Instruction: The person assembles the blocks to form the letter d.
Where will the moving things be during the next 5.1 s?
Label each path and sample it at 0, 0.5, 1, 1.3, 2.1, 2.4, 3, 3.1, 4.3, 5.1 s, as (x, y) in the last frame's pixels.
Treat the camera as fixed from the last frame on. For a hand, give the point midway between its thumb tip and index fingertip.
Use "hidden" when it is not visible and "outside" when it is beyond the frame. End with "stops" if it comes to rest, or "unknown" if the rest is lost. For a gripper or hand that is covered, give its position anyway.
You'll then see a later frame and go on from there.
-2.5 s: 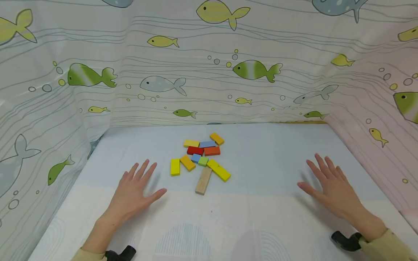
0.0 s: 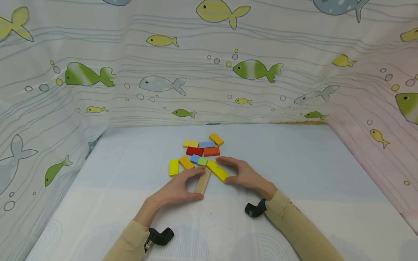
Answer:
long plain wooden block: (203, 181) (202, 184) (202, 185) (202, 185) (204, 186) (204, 187) (209, 188) (210, 188) (233, 200) (249, 206)
long yellow block: (217, 171) (217, 171) (216, 170) (216, 171) (216, 172) (217, 173) (227, 172) (229, 172) (247, 173) (253, 175)
left hand: (200, 184) (200, 186) (198, 186) (197, 186) (198, 186) (199, 187) (203, 189) (205, 189) (227, 198) (243, 205)
right hand: (216, 170) (213, 171) (212, 171) (212, 170) (213, 172) (214, 172) (223, 172) (225, 171) (244, 173) (250, 176)

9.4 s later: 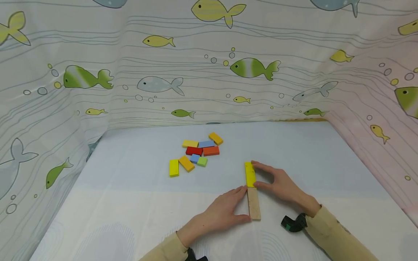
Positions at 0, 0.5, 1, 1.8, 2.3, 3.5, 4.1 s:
left hand: (246, 203) (246, 203) (243, 199) (180, 166) (166, 167) stops
right hand: (249, 175) (250, 185) stops

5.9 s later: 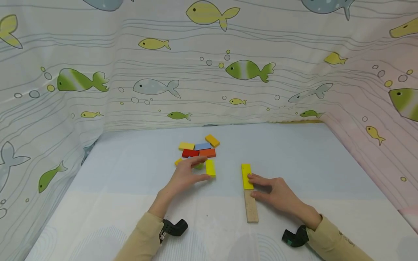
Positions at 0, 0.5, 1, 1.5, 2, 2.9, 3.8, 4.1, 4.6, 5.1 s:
short yellow block: (210, 168) (227, 164) (238, 158) (241, 156) stops
left hand: (205, 168) (222, 163) (233, 157) (236, 155) stops

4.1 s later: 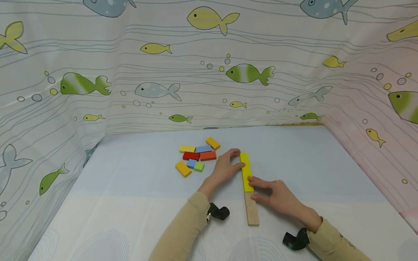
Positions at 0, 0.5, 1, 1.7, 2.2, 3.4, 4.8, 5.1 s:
short orange-yellow block: (184, 169) (184, 169) (184, 169) (184, 169) (184, 169) (183, 168) (197, 163) (206, 161)
left hand: (239, 157) (233, 159) (214, 168) (179, 165) (176, 168) (176, 167) (191, 163) (200, 162)

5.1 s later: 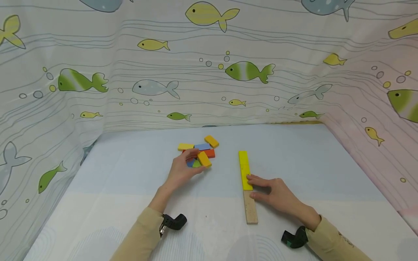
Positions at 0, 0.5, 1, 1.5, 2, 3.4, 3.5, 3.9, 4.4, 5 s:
short orange-yellow block: (204, 159) (220, 158) (231, 155) (235, 153) (241, 149) (241, 145) stops
left hand: (198, 160) (214, 157) (225, 154) (230, 152) (236, 148) (236, 144) stops

